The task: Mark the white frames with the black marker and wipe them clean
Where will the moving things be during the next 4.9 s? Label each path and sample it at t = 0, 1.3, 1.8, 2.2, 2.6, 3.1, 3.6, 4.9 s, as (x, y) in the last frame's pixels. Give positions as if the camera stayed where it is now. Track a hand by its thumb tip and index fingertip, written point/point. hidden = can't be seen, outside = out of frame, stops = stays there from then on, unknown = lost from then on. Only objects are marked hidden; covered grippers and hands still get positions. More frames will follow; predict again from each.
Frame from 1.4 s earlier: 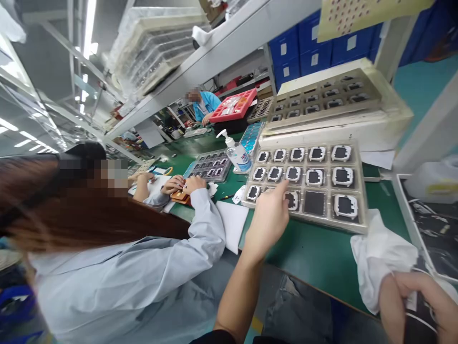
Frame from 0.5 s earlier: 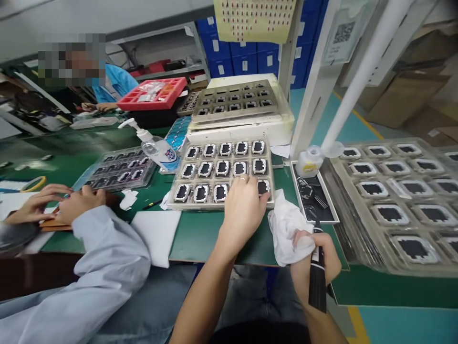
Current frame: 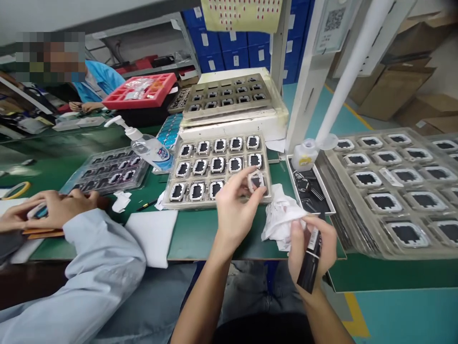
black marker: (311, 260) (302, 263) (289, 257) (277, 252) (267, 247) (273, 244) (274, 243) (268, 256)
white wiping cloth: (284, 219) (277, 227) (276, 211) stops
white square frame: (255, 181) (234, 219) (233, 219) (234, 220) (238, 221) (241, 223) stops
left hand: (260, 187)/(255, 168) (244, 219)/(234, 211) (242, 219)/(233, 212) (242, 218)/(234, 213) (243, 218)/(238, 213) (245, 220)/(242, 216) (244, 222)/(243, 217) (246, 224)/(244, 217)
right hand: (294, 221)/(301, 217) (276, 224)/(304, 247) unknown

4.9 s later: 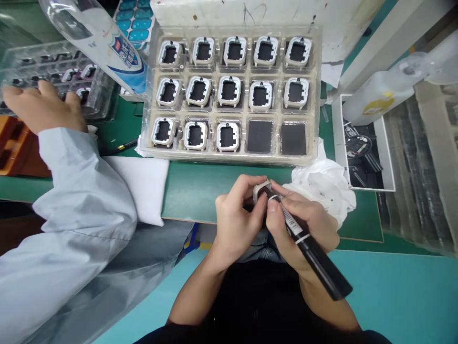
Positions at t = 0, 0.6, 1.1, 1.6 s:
black marker: (309, 246) (317, 240) (317, 239) (322, 240)

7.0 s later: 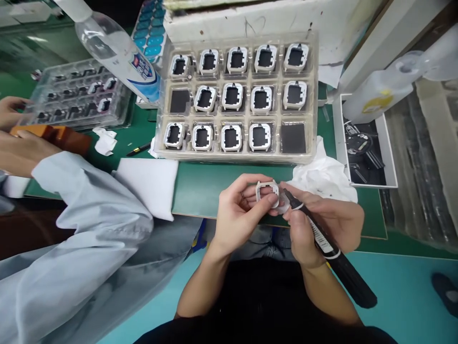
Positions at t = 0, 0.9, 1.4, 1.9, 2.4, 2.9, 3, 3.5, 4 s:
black marker: (331, 250) (323, 256) (324, 247) (324, 247) (317, 246) (315, 248) (317, 247) (322, 251) (426, 298)
left hand: (285, 194)/(271, 182) (280, 194)/(272, 186) (276, 195)/(277, 186) (275, 195)/(277, 186) (273, 196)/(276, 187) (273, 196)/(275, 187) (273, 196)/(275, 188) (273, 196)/(273, 189) (277, 192)/(267, 182)
right hand: (288, 210)/(292, 210) (280, 207)/(290, 214) (282, 203)/(286, 204) (281, 201)/(286, 203) (278, 201)/(281, 204) (275, 202)/(275, 204) (275, 201)/(279, 201) (280, 205)/(283, 210) (387, 248)/(385, 225)

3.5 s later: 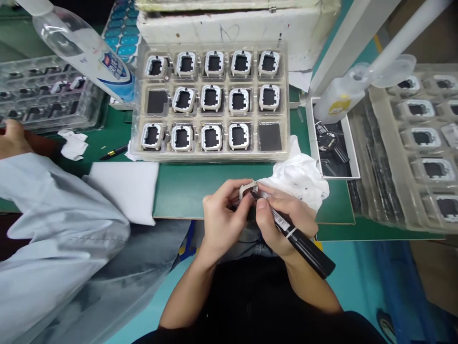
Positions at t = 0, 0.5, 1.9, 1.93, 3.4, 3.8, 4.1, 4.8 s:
black marker: (295, 236) (371, 262) (348, 159) (342, 157) (345, 110) (347, 107) (391, 82) (397, 83)
white wiping cloth: (299, 178) (299, 178) (299, 178) (299, 178) (312, 141) (314, 141) (317, 135) (321, 131)
right hand: (259, 198)/(260, 202) (344, 226)/(343, 207) (323, 136)/(352, 140) (318, 138)/(344, 142) (351, 108)/(347, 81) (360, 106)/(356, 82) (390, 73)/(405, 56) (390, 79)/(394, 71)

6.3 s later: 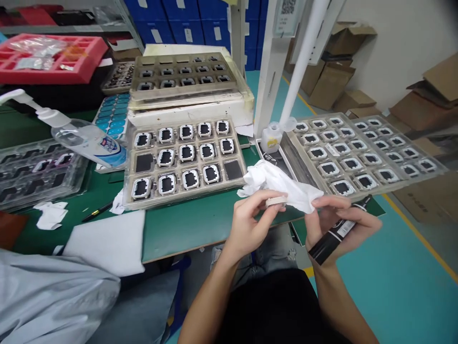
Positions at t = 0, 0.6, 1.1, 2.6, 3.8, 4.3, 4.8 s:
black marker: (340, 230) (312, 232) (311, 221) (282, 217) (296, 204) (294, 200) (284, 211)
white wiping cloth: (278, 184) (276, 195) (272, 197) (265, 187) (264, 193) (261, 202) (256, 203)
white square frame: (276, 201) (272, 233) (270, 234) (253, 208) (260, 214) (244, 202) (240, 198)
left hand: (282, 207)/(286, 198) (272, 234)/(282, 228) (276, 238)/(280, 231) (260, 211)/(261, 206) (268, 216)/(268, 211) (251, 201)/(250, 198) (246, 197)/(245, 195)
right hand: (302, 207)/(337, 216) (294, 224)/(303, 217) (293, 209)/(305, 204) (269, 207)/(271, 202) (275, 195)/(283, 185) (276, 187)/(286, 192) (267, 198)/(271, 199)

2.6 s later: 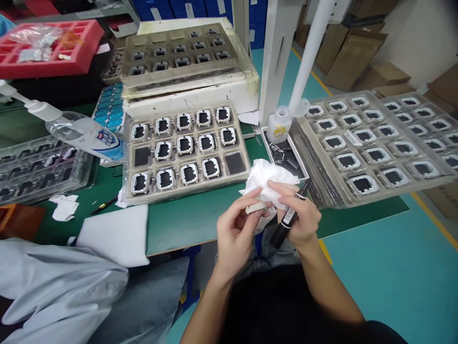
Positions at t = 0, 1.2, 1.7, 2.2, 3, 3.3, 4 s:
black marker: (288, 218) (306, 206) (303, 201) (291, 212) (289, 218) (280, 218) hidden
white wiping cloth: (269, 183) (268, 191) (265, 201) (259, 201) (259, 202) (255, 203) hidden
white square frame: (255, 207) (263, 214) (245, 200) (241, 194) stops
left hand: (263, 210)/(264, 205) (271, 217)/(272, 211) (253, 199)/(252, 195) (247, 195)/(247, 191) (247, 197)/(249, 193) stops
right hand: (273, 205)/(275, 201) (280, 194)/(290, 184) (282, 185)/(294, 190) (272, 195)/(276, 197) (272, 199)/(273, 211) (265, 196)/(268, 211) unknown

